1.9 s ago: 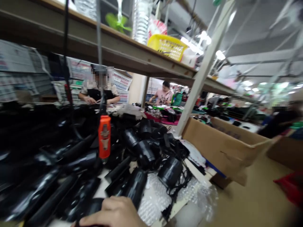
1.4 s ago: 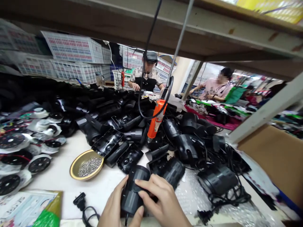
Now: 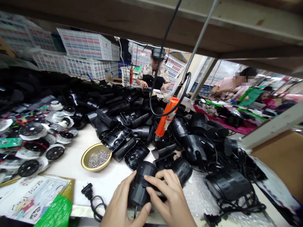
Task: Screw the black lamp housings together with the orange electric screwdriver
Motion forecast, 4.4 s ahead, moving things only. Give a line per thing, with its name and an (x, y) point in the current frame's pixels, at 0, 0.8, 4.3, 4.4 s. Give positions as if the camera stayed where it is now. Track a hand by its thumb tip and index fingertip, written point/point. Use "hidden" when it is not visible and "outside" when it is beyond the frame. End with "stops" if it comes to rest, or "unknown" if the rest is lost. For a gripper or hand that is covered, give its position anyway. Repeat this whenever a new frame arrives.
black lamp housing with bracket and power cord: (142, 185) (143, 189) (146, 178) (147, 177)
left hand: (142, 198)/(135, 174) (142, 207)/(137, 179) unknown

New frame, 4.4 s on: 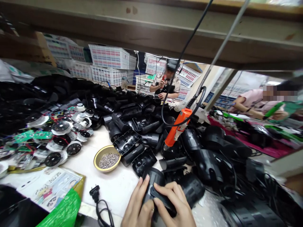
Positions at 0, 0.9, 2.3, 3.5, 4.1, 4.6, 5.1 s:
black lamp housing with bracket and power cord: (153, 188) (151, 188) (151, 188) (150, 187) (151, 189) (150, 188) (146, 195)
orange electric screwdriver: (178, 127) (178, 127) (217, 175) (235, 175) (232, 171) (233, 170) (224, 163)
left hand: (149, 205)/(154, 204) (146, 204)/(156, 196) (147, 204)/(152, 206) (143, 209)/(162, 199) (140, 210)/(163, 191) (145, 211)/(163, 193) (139, 218)/(153, 197)
right hand: (157, 197)/(153, 187) (181, 166)/(180, 155) (197, 176)/(187, 174) (226, 171)/(215, 163) (217, 167)/(207, 162) (218, 166)/(207, 161) (208, 162)/(196, 159)

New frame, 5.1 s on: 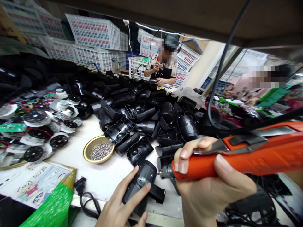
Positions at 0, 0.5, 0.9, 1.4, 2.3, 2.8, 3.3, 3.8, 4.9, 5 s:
black lamp housing with bracket and power cord: (142, 182) (140, 180) (139, 181) (138, 181) (136, 185) (136, 187) (126, 175) (134, 184) stops
orange electric screwdriver: hidden hidden hidden hidden (181, 139) (176, 147) (184, 140) (174, 113) stops
left hand: (135, 202)/(148, 184) (134, 202)/(147, 183) (134, 201)/(147, 182) (134, 201)/(146, 182) (134, 201)/(147, 178) (135, 203)/(147, 181) (106, 168)/(112, 167) (118, 169)/(138, 170) (120, 172)/(130, 183) (119, 173)/(128, 180)
right hand: (214, 152)/(199, 148) (198, 152)/(187, 147) (185, 153)/(177, 149) (174, 156)/(166, 153) (147, 151)/(148, 147) (145, 152)/(147, 150) (185, 157)/(188, 143) (142, 185)/(140, 168) (140, 176)/(141, 171) (140, 175)/(141, 169)

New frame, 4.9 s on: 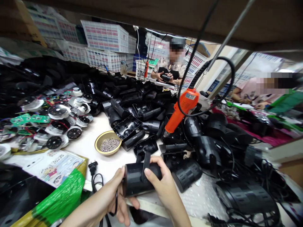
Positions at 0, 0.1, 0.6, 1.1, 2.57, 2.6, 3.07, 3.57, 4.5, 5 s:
black lamp housing with bracket and power cord: (142, 178) (141, 177) (138, 172) (138, 173) (142, 173) (142, 173) (141, 170) (142, 168) stops
orange electric screwdriver: (181, 111) (181, 111) (181, 111) (181, 111) (181, 111) (181, 111) (181, 111) (201, 126) (213, 148) (214, 148)
left hand: (127, 164)/(135, 177) (126, 165)/(133, 174) (114, 156)/(118, 152) (111, 141)/(111, 145) (136, 177)/(141, 177) (136, 176)/(140, 175) (139, 171)/(139, 173) (140, 169)/(140, 169) (142, 169)/(143, 160) (142, 168)/(140, 161)
right hand: (146, 168)/(146, 165) (145, 167)/(146, 164) (140, 165)/(144, 161) (141, 165)/(146, 163) (144, 162)/(144, 161) (145, 161)/(144, 160) (187, 121)/(180, 119) (168, 129)/(172, 124) (162, 141)/(166, 132) (162, 139)/(173, 136)

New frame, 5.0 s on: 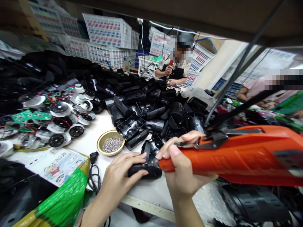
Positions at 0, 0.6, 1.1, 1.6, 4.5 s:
black lamp housing with bracket and power cord: (144, 168) (143, 168) (144, 168) (145, 168) outside
orange electric screwdriver: (234, 156) (213, 132) (178, 121) (184, 123) hidden
left hand: (146, 170)/(144, 162) (146, 169)/(143, 162) (147, 168)/(139, 155) (150, 176)/(140, 155) outside
right hand: (172, 142)/(184, 140) (158, 137)/(168, 131) (143, 138)/(151, 125) (147, 138)/(155, 128) (63, 185)/(66, 164)

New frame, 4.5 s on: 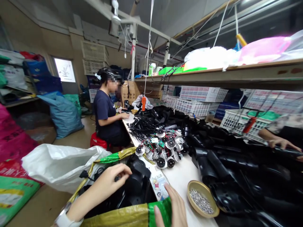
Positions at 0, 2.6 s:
left hand: (128, 178)/(132, 176) (80, 193)/(88, 178)
right hand: (161, 202)/(166, 186) (157, 194)/(163, 182)

